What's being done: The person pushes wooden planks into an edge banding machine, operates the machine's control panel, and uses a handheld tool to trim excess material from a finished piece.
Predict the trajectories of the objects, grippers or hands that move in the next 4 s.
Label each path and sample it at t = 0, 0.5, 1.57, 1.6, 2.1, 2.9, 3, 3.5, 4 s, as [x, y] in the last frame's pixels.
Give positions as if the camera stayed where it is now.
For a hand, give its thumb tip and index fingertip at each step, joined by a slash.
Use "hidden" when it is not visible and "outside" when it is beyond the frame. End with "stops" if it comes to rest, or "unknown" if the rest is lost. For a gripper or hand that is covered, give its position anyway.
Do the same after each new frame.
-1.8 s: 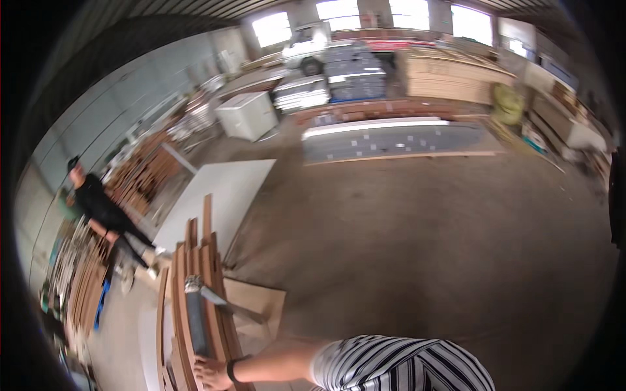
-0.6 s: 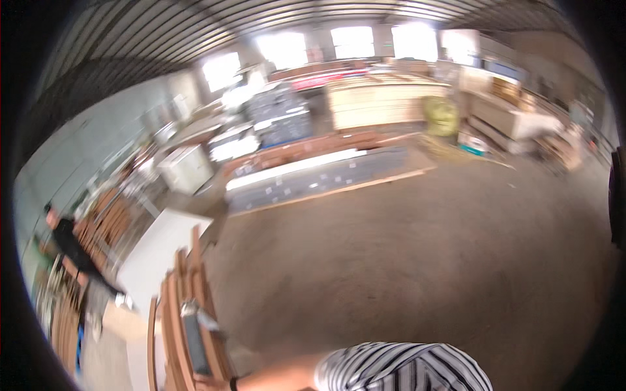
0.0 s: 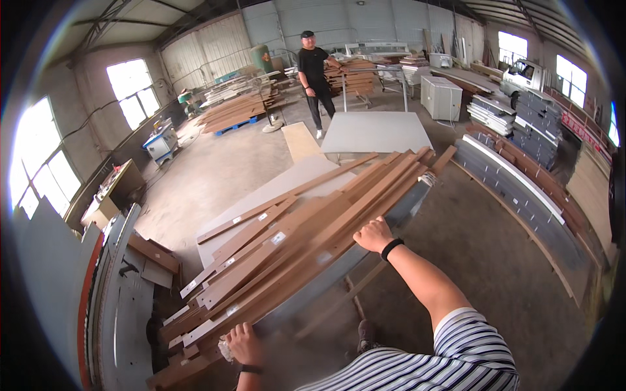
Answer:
metal cart loaded with wooden planks: [298, 244] [270, 280] [274, 386] [270, 383] outside hidden hidden hidden hidden
left hand: [251, 330]/[249, 326] outside unknown
right hand: [357, 231]/[365, 236] [359, 262]/[371, 266] [274, 368]/[287, 349] [278, 361]/[289, 344] outside unknown

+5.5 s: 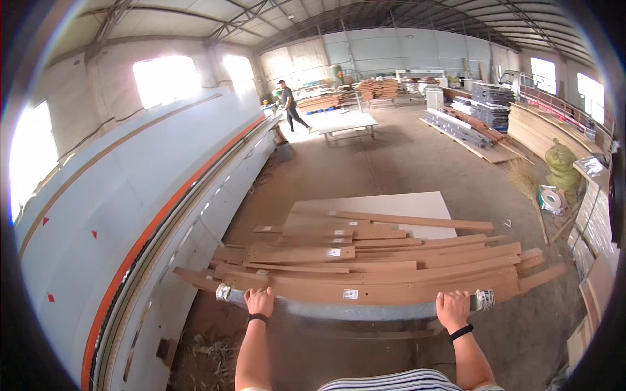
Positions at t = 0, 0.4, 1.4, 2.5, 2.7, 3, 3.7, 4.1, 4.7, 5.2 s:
metal cart loaded with wooden planks: [367, 264] [348, 306] [399, 326] outside outside outside outside outside outside hidden
left hand: [268, 292]/[266, 297] [259, 324]/[257, 319] [217, 339]/[214, 334] outside outside outside outside outside outside outside
right hand: [439, 297]/[443, 304] [447, 330]/[452, 336] [427, 371]/[430, 376] outside outside outside outside outside unknown

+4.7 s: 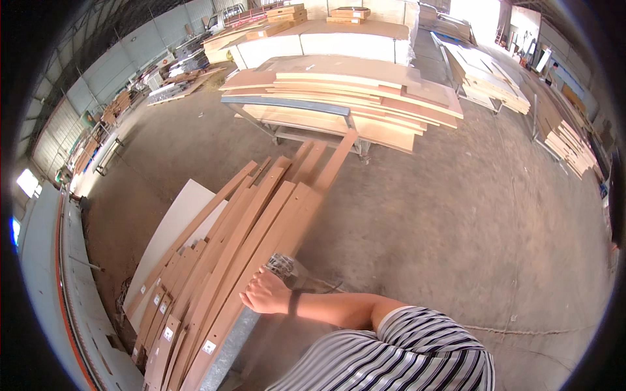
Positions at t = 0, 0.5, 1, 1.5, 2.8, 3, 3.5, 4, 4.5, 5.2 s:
metal cart loaded with wooden planks: [220, 264] [225, 340] [217, 353] [207, 334] [211, 322] [217, 330] [205, 370] outside [191, 390] [204, 351]
right hand: [242, 291]/[263, 295] [277, 308]/[302, 310] [279, 314]/[301, 310] [269, 288]/[287, 287] [267, 260]/[286, 262] [276, 277]/[298, 280] [293, 320]/[305, 317] [305, 310]/[320, 304] [312, 294]/[329, 293] [271, 285]/[295, 283]

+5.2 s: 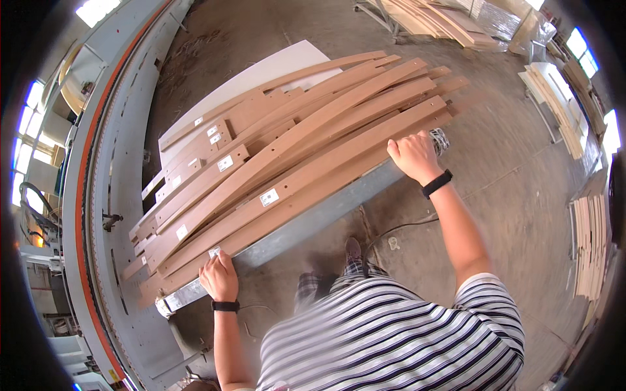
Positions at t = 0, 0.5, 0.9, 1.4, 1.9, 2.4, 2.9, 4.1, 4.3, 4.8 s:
metal cart loaded with wooden planks: [289, 156] [274, 162] [276, 157] [277, 170] [266, 179] [243, 187] [238, 193] [192, 198] stops
left hand: [220, 250]/[224, 263] [178, 286]/[181, 285] [178, 287]/[183, 287] [175, 288]/[180, 291] [164, 291]/[166, 290] [180, 296]/[185, 295] [190, 302]/[193, 297] [147, 375]/[147, 374] [158, 379]/[159, 382] [159, 376]/[155, 382]
right hand: [391, 139]/[404, 152] [389, 169]/[396, 171] [386, 177]/[393, 179] [387, 178]/[392, 180] [336, 199]/[338, 199] [355, 180]/[358, 177] [249, 261]/[258, 256] [69, 351]/[69, 351] [77, 342]/[76, 339] [96, 331]/[92, 329]

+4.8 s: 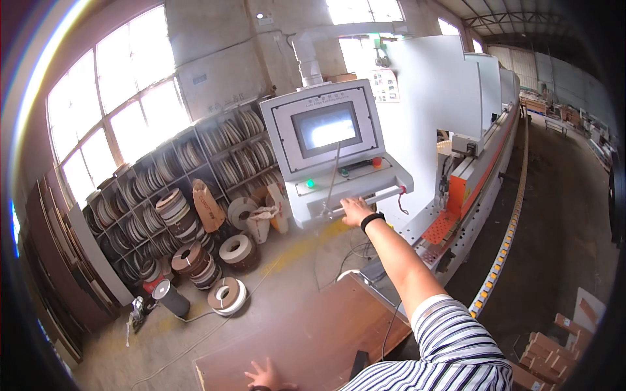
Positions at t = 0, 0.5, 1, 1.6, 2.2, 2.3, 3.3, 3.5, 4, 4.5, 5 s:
left hand: [295, 389]/[262, 361] outside/[259, 360] outside/[257, 364] [276, 388]/[260, 374] [273, 388]/[258, 373] outside/[259, 377] outside/[254, 386] outside/[256, 368] [274, 388]/[256, 365] outside/[428, 390] unknown
right hand: [341, 219]/[339, 205] [343, 225]/[345, 221] [332, 148]/[331, 135] [337, 154]/[340, 137] [339, 162]/[340, 143] [333, 163]/[334, 145] [321, 157]/[325, 143] [354, 148]/[359, 141] [439, 330]/[434, 319] unknown

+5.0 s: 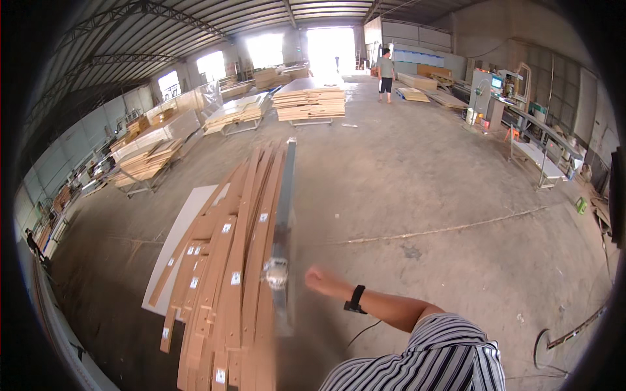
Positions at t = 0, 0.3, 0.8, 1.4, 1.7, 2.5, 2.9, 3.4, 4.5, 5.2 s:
metal cart loaded with wooden planks: [225, 264] [225, 264] [240, 261] [229, 267] [224, 272] [221, 286] [211, 288] [206, 285] stops
left hand: outside/[285, 381] [281, 337]/[271, 324] [299, 276]/[273, 273] [294, 283]/[280, 281] [293, 275]/[274, 269] outside outside outside outside/[114, 375] outside
right hand: [307, 277]/[309, 277] [298, 249]/[300, 249] [282, 193]/[278, 202] [279, 189]/[277, 198] [274, 212]/[274, 220] [279, 219]/[277, 231] [264, 229]/[261, 243] [263, 241]/[271, 228] unknown

